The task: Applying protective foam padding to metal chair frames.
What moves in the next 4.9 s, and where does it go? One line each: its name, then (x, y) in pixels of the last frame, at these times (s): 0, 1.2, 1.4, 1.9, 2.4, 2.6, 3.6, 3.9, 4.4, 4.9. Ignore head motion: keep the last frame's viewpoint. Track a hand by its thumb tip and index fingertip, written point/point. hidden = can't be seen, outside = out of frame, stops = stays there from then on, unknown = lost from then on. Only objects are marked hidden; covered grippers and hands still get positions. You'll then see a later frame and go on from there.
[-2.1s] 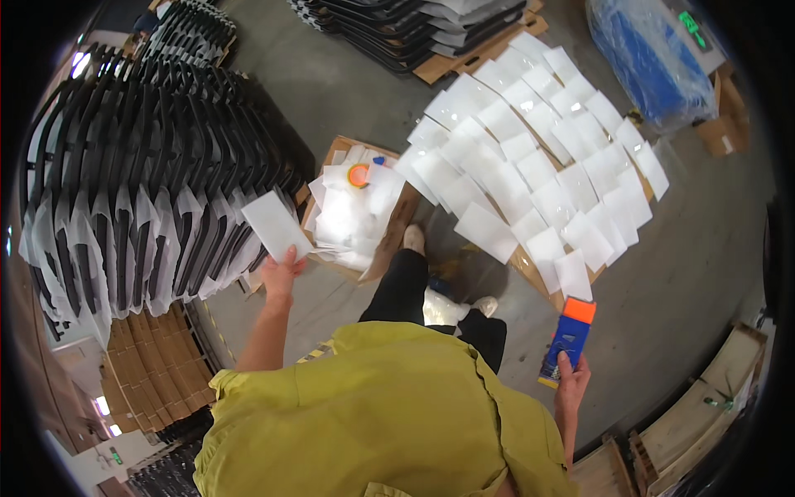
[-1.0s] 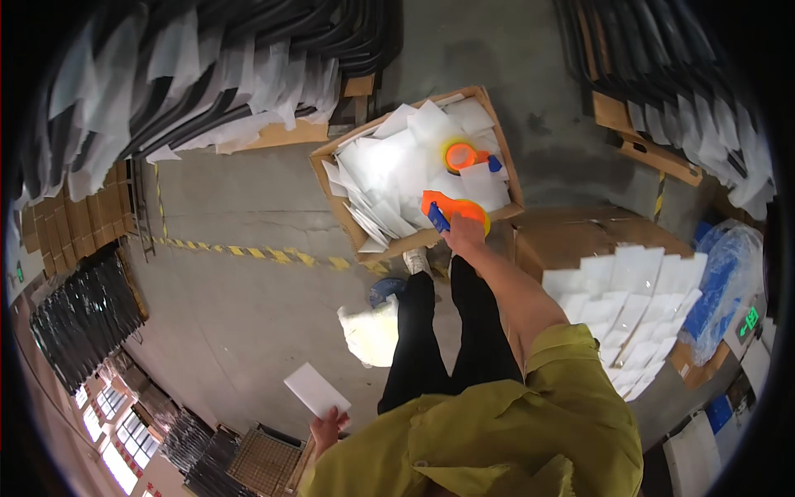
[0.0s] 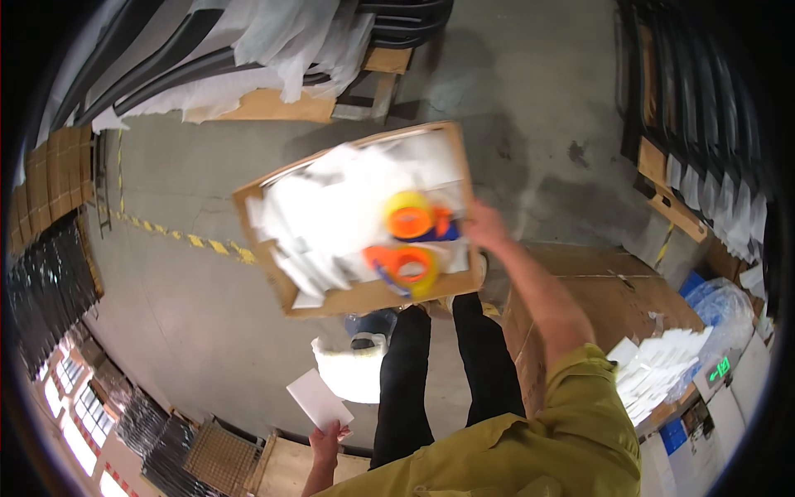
small open cardboard box of foam sheets: (360, 221) (353, 285) stops
large cardboard box covered with foam sheets: (609, 335) (609, 335) (609, 335) (609, 335) (609, 335) (609, 335) (593, 366) (601, 371) (615, 376) (636, 366)
white foam sheet: (319, 401) (581, 185) (590, 201) (469, 335) (480, 441) (480, 428) (526, 414) (564, 403) (628, 370) (679, 328)
left hand: (336, 423)/(338, 421) (542, 248)/(528, 227) (561, 236)/(553, 218) (463, 345)/(455, 348) (467, 462)/(476, 439) (471, 448)/(479, 428) (515, 432)/(518, 415) (546, 421)/(548, 407) (613, 389)/(610, 372) (670, 345)/(661, 330)
right hand: (469, 221)/(466, 207) (525, 469)/(520, 465) (457, 470)/(452, 466) (565, 487)/(559, 485) (628, 448)/(618, 444) (638, 421)/(630, 415) (616, 427)/(605, 415) (591, 441)/(581, 427) (562, 451)/(555, 437) (558, 448)/(550, 433)

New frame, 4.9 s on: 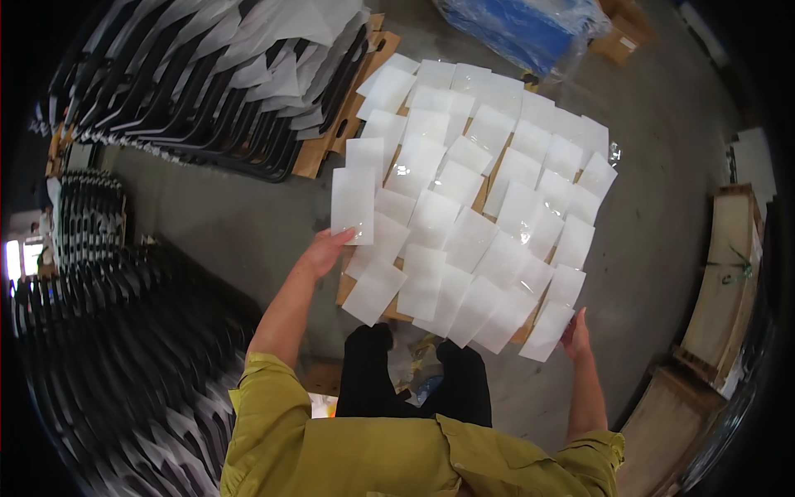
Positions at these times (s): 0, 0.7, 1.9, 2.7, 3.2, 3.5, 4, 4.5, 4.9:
large cardboard box covered with foam sheets: (472, 201) (446, 157) (370, 96) stops
white foam sheet: (353, 206) (335, 160) (263, 86) (71, 168) (28, 228) (31, 214) (35, 189) hidden hidden
left hand: (354, 231)/(359, 229) (324, 168)/(331, 171) (222, 102)/(233, 102) (57, 230)/(67, 210) unknown

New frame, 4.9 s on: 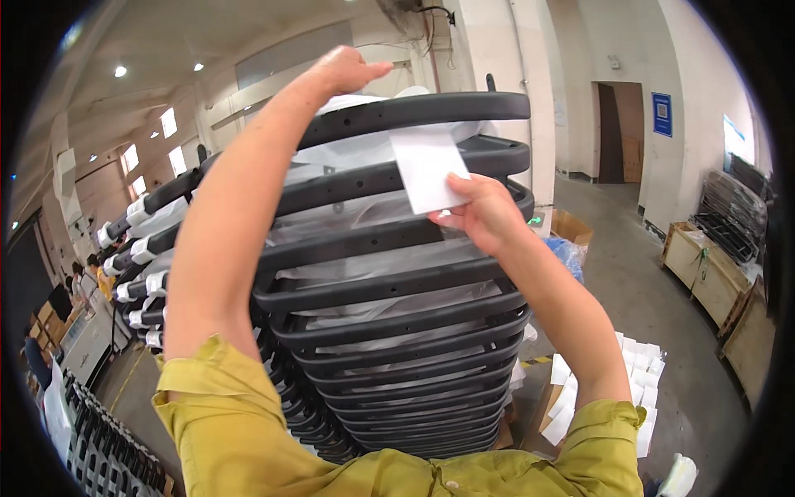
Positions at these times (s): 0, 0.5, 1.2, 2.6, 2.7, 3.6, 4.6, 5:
white foam sheet: (430, 169) (412, 134) (434, 109) (441, 107) (429, 108) (526, 161) hidden hidden
left hand: (393, 72)/(360, 75) (410, 85)/(396, 83) (432, 136)/(430, 122) (423, 78)/(414, 84) (408, 69)/(400, 55) (673, 328)/(684, 305) (616, 351)/(621, 339) (594, 364)/(609, 347)
right hand: (452, 174)/(437, 178) (419, 174)/(414, 180) (434, 140)/(431, 162) (475, 109)/(475, 123) (406, 170)/(413, 169) (575, 300)/(575, 293) (658, 358)/(655, 356) (618, 372)/(618, 360)

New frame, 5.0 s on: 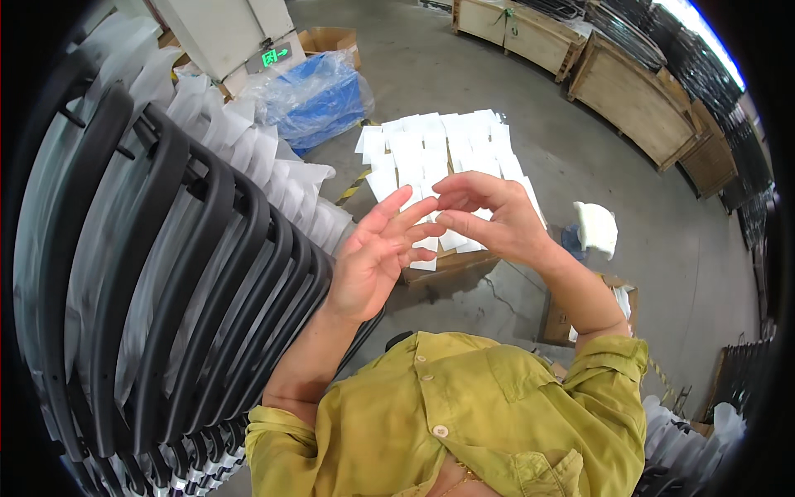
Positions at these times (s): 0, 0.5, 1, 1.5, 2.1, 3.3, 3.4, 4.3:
left hand: (395, 237)/(409, 188) (405, 281)/(421, 225) (398, 299)/(419, 255) (426, 299)/(430, 250) (444, 279)/(440, 242) (435, 327)/(434, 275) (436, 328)/(438, 277) (365, 336)/(380, 351)
right hand: (446, 223)/(437, 202) (416, 246)/(405, 233) (399, 273)/(402, 259) (417, 256)/(412, 248) (433, 247)/(434, 240) (437, 285)/(428, 275) (441, 288)/(429, 275) (466, 261)/(466, 257)

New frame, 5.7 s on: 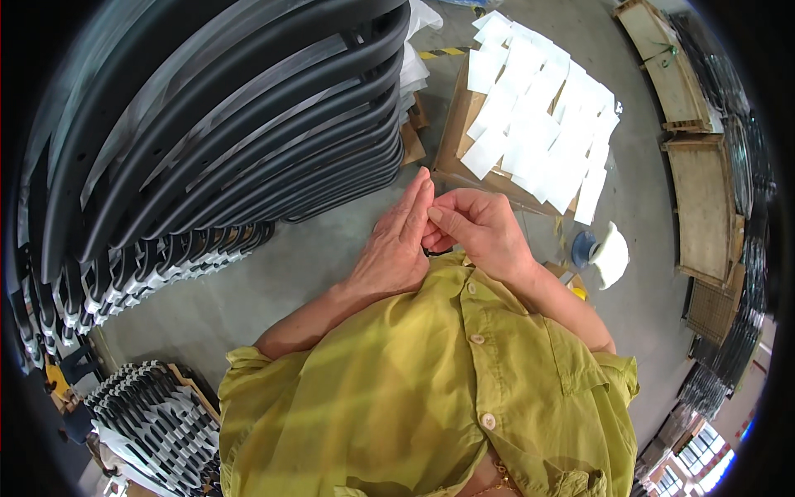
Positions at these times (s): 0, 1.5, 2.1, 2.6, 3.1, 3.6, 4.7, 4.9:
left hand: (412, 244)/(426, 178) (459, 265)/(468, 274) (460, 264)/(469, 274) (463, 241)/(482, 243) (464, 242)/(488, 244) (463, 241)/(485, 240) (468, 226)/(490, 193) (470, 223)/(492, 195)
right hand: (435, 208)/(427, 219) (472, 249)/(463, 245) (473, 244)/(468, 244) (480, 230)/(485, 220) (482, 224)/(488, 215) (490, 227)/(495, 209) (501, 188)/(518, 182) (513, 190)/(515, 185)

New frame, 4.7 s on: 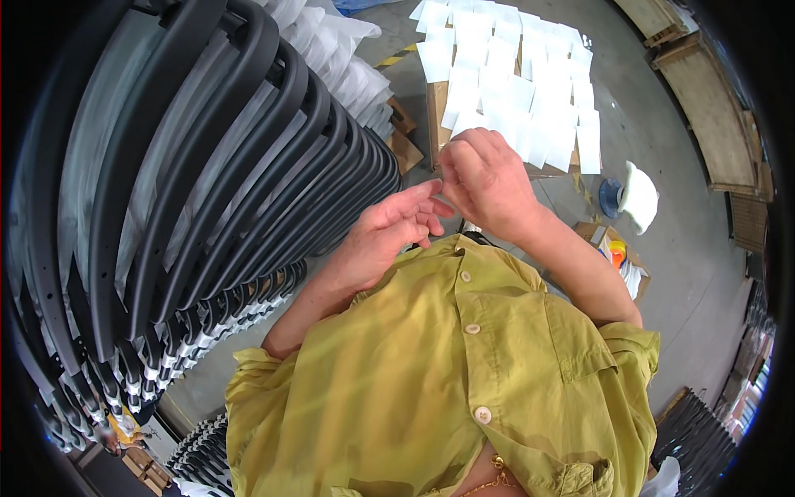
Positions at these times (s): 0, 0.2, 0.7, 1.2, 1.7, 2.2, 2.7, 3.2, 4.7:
white foam sheet: (589, 147) (589, 147) (589, 147) (589, 147) (584, 154) (598, 135) (444, 56) (445, 57) (37, 294)
left hand: (424, 228)/(442, 187) (423, 225)/(444, 187) (421, 190)/(422, 225) (501, 153)/(497, 178) (511, 146)/(513, 163) (549, 97)/(540, 58) (464, 62)/(459, 56) (479, 68)/(467, 54) unknown
right hand: (447, 179)/(458, 167) (455, 178)/(456, 171) (516, 183)/(527, 196) (587, 186)/(578, 194) (578, 182)/(577, 185) (615, 132)/(617, 129) (559, 142)/(556, 126) (523, 165)/(520, 155) (44, 341)/(50, 325)

